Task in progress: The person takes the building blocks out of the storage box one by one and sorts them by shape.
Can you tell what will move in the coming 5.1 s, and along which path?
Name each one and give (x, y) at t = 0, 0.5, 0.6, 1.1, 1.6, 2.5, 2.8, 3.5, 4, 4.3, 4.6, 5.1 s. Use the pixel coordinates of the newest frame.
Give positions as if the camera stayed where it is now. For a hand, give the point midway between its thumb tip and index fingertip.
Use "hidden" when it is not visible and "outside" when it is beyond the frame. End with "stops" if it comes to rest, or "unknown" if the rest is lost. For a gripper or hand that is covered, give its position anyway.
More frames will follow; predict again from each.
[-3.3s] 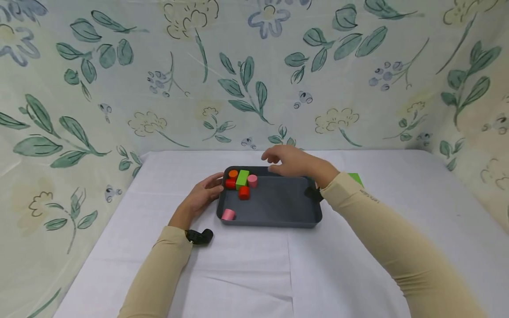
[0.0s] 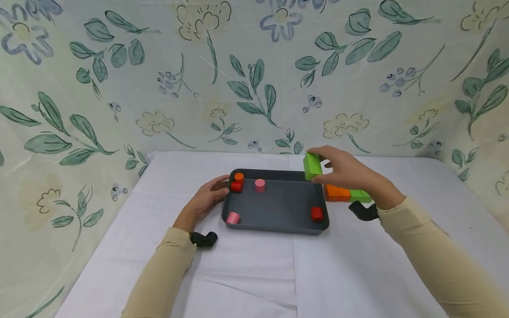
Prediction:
green rectangular block: (313, 166) (366, 184) (373, 185) (392, 187) (392, 188) (382, 190) (378, 191) stops
right hand: (314, 167) (366, 186) (374, 187) (395, 188) (394, 189) (385, 191) (379, 191) (380, 192) (384, 173) (365, 173) (346, 178) (310, 196)

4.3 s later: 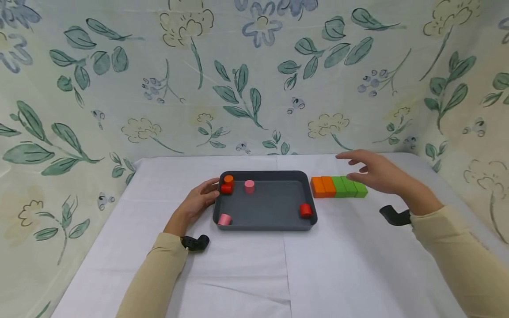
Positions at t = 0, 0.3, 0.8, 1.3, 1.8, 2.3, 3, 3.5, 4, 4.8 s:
red cylinder block: (305, 210) (305, 210) (305, 210) (305, 210) (302, 212) (304, 201) (365, 194) (372, 200) (368, 205) (366, 204)
right hand: (347, 168) (329, 174) (297, 193) (298, 210) (307, 216) (306, 206) (368, 196) (375, 200) (373, 204) (372, 204)

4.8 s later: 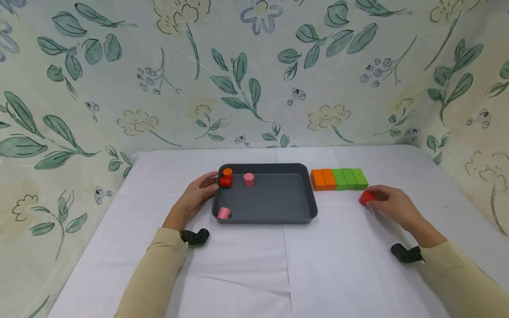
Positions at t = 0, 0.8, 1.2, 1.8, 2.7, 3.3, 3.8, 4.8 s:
pink cylinder block: (224, 213) (224, 213) (224, 213) (224, 213) (224, 213) (226, 214) (226, 214) (285, 177)
right hand: (373, 198) (379, 192) (379, 191) (331, 185) (252, 194) (228, 218) (229, 218) (288, 180)

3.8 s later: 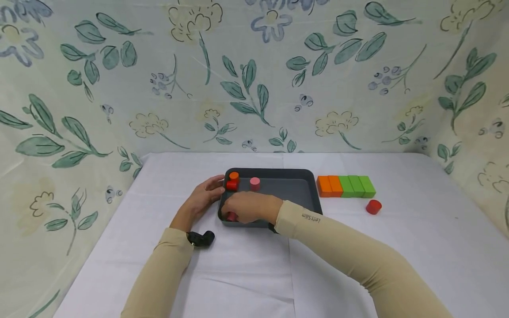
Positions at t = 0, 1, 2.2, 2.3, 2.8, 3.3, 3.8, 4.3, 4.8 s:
pink cylinder block: (231, 216) (292, 182) (364, 199) (364, 199) (362, 203) stops
right hand: (235, 221) (294, 185) (366, 201) (365, 201) (365, 204) (366, 206) (366, 205) (354, 192) (302, 184)

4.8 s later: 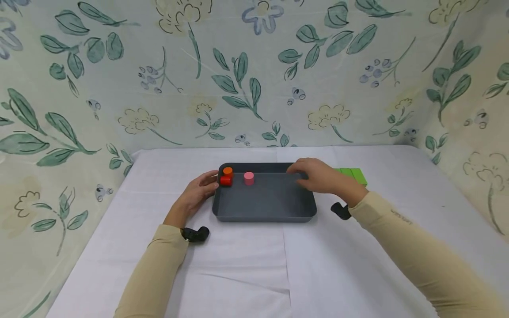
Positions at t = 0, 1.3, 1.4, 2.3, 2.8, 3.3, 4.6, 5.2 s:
pink cylinder block: (249, 178) (246, 179) (246, 178) (260, 168) (296, 176) (342, 183) (344, 194) (342, 195)
right hand: (296, 178) (247, 180) (247, 181) (258, 169) (297, 179) (342, 185) (345, 194) (345, 197)

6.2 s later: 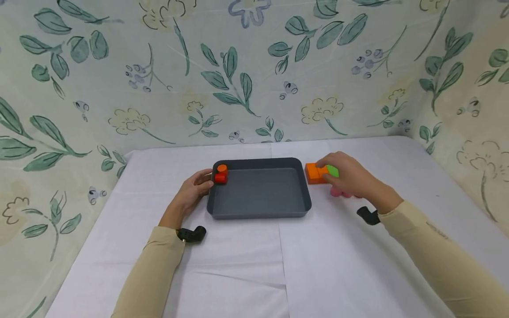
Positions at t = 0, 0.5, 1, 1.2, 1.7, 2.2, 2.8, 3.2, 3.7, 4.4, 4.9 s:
red cylinder block: (220, 178) (220, 178) (220, 178) (220, 178) (220, 178) (218, 183) (237, 175) (258, 172) (266, 176) (330, 174) (326, 181)
right hand: (324, 173) (269, 175) (238, 175) (232, 177) (227, 179) (221, 183) (237, 178) (260, 174) (268, 178) (331, 176) (330, 182)

